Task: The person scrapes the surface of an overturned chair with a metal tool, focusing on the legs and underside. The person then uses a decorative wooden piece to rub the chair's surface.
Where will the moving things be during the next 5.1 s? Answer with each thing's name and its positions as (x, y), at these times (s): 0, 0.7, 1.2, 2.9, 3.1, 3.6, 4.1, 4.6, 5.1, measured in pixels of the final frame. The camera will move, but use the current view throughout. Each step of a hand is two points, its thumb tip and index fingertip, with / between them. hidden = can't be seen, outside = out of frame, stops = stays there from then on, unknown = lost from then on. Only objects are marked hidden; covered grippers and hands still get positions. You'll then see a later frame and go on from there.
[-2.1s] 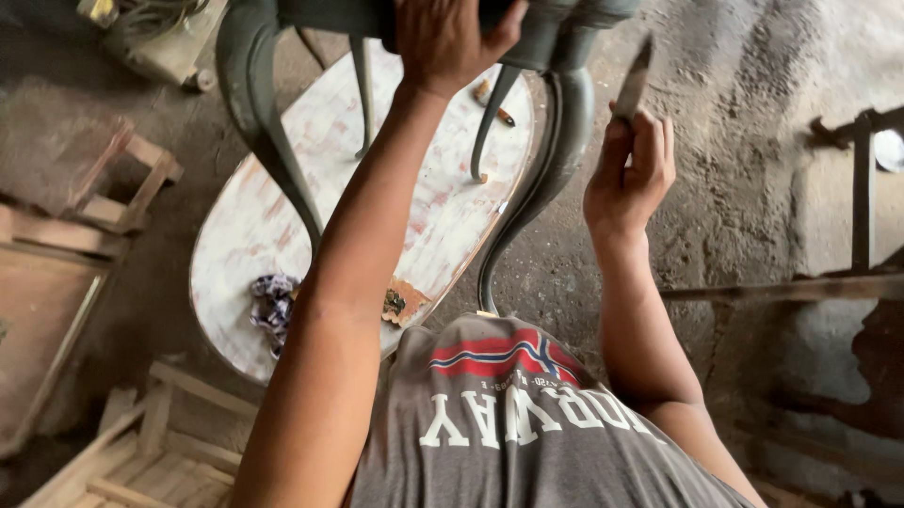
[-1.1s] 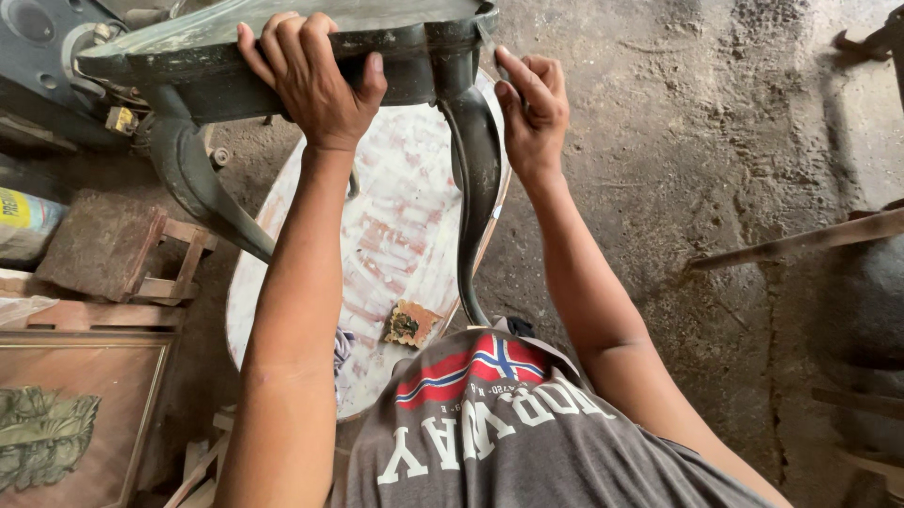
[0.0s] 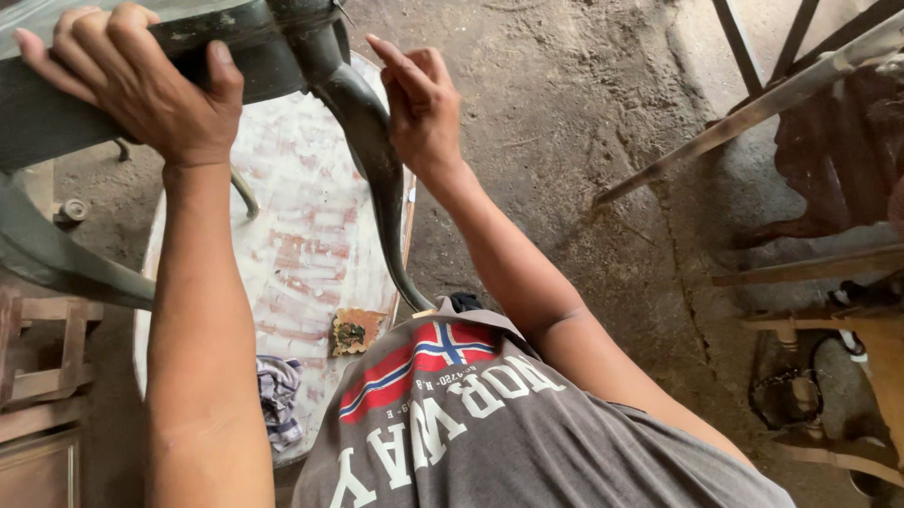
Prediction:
grey-green wooden chair or side table with curved legs: (169, 78) (178, 81) (162, 87) hidden (174, 81) (161, 96) (171, 85) (172, 79) (179, 79)
metal scraping knife: (362, 34) (376, 41) (411, 37) (410, 39) (394, 34) (396, 36) (399, 38) (385, 35) (398, 24)
left hand: (214, 57)/(155, 18) (221, 55)/(159, 18) (251, 39)/outside unknown
right hand: (389, 76)/(375, 41) (398, 78)/(385, 43) (420, 62)/(407, 34) (430, 67)/(416, 37) (420, 71)/(402, 38) (412, 68)/(400, 37) (407, 59)/(407, 26) (421, 69)/(401, 34) (424, 64)/(407, 26)

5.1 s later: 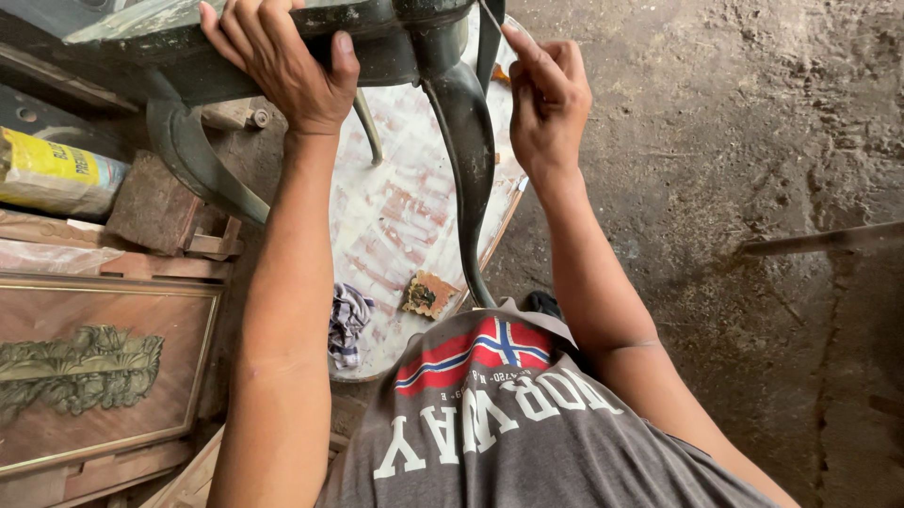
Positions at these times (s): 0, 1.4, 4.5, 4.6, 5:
grey-green wooden chair or side table with curved legs: (290, 63) (310, 44) (465, 26) (467, 28) (466, 55)
metal scraping knife: (499, 27) (505, 26) (597, 71) (601, 73) hidden
left hand: (345, 34)/outside (348, 15)/outside unknown
right hand: (519, 69)/(504, 31) (524, 51)/(514, 17) (594, 92)/(584, 100) (598, 94)/(587, 101) (617, 111)/(601, 112)

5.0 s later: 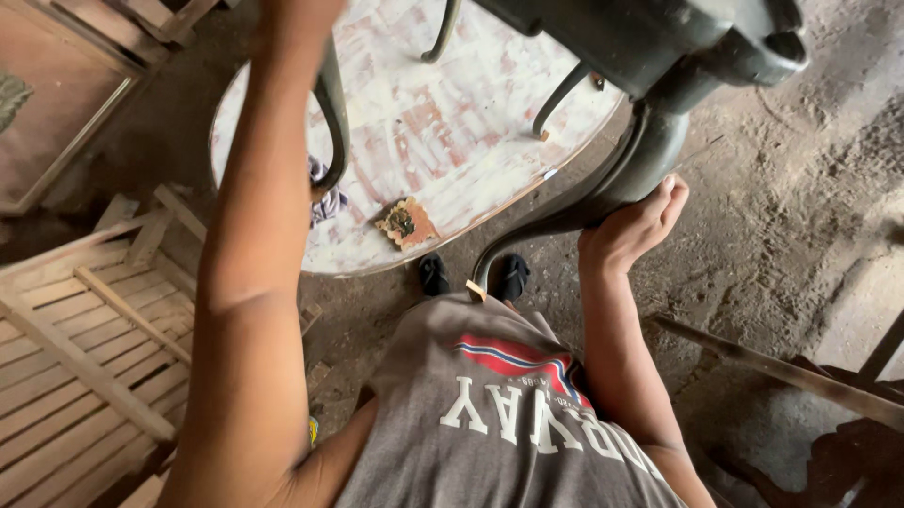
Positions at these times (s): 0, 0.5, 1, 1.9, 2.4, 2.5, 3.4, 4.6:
grey-green wooden chair or side table with curved legs: (572, 49) (537, 44) (543, 20) (522, 72) (534, 55) (535, 54) (565, 13) (519, 18)
right hand: (673, 183)/(658, 175) (638, 166)/(643, 160) (725, 70)/(730, 73) outside unknown

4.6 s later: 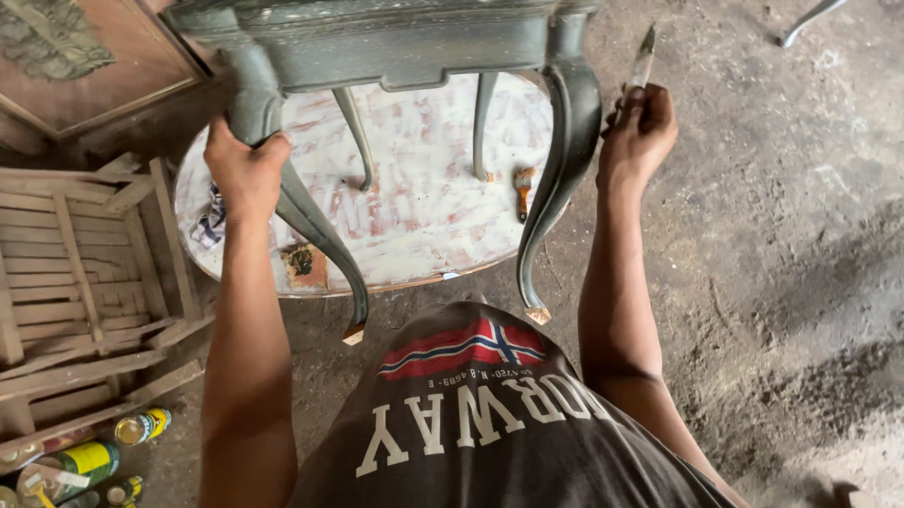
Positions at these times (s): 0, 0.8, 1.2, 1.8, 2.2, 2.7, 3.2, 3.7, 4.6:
grey-green wooden chair or side table with curved legs: (407, 63) (430, 71) (437, 73) (438, 73) (437, 67) (443, 137) (537, 338) (492, 410) (369, 261)
metal scraping knife: (637, 75) (639, 95) (640, 105) (644, 99) (648, 93) hidden hidden hidden (475, 282)
left hand: (280, 134)/(248, 116) (296, 135)/(266, 121) (302, 140)/(269, 121) (297, 129)/(271, 105) (279, 126)/(262, 110) (268, 125)/(255, 99) (419, 247)/(414, 225) (401, 346)/(398, 332) (287, 283)/(282, 281)
right hand: (641, 93)/(626, 93) (628, 123)/(602, 115) (631, 120)/(611, 102) (607, 116)/(586, 110) (652, 144)/(612, 134) (637, 287)/(621, 259) outside outside (481, 294)/(462, 297)

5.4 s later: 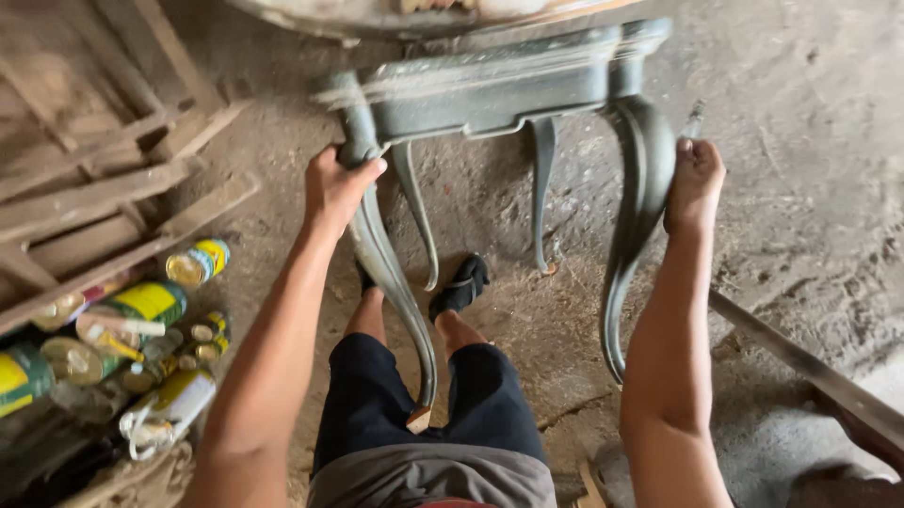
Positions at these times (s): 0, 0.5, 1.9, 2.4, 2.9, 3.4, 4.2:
grey-green wooden chair or side table with curved legs: (501, 113) (517, 133) (545, 151) (535, 141) (503, 109) (511, 109) (519, 127)
metal scraping knife: (692, 130) (612, 190) (636, 322) (561, 212) (482, 97) (478, 111) (561, 150)
left hand: (379, 163)/(361, 153) (451, 213)/(456, 174) (468, 214)/(447, 149) (462, 231)/(445, 188) (432, 186)/(432, 143) (431, 178)/(433, 133) (433, 183)/(436, 133)
right hand: (698, 138)/(676, 149) (614, 213)/(612, 199) (650, 334)/(646, 320) (537, 180)/(523, 163) (486, 143)/(489, 113) (486, 146)/(490, 129) (567, 171)/(561, 169)

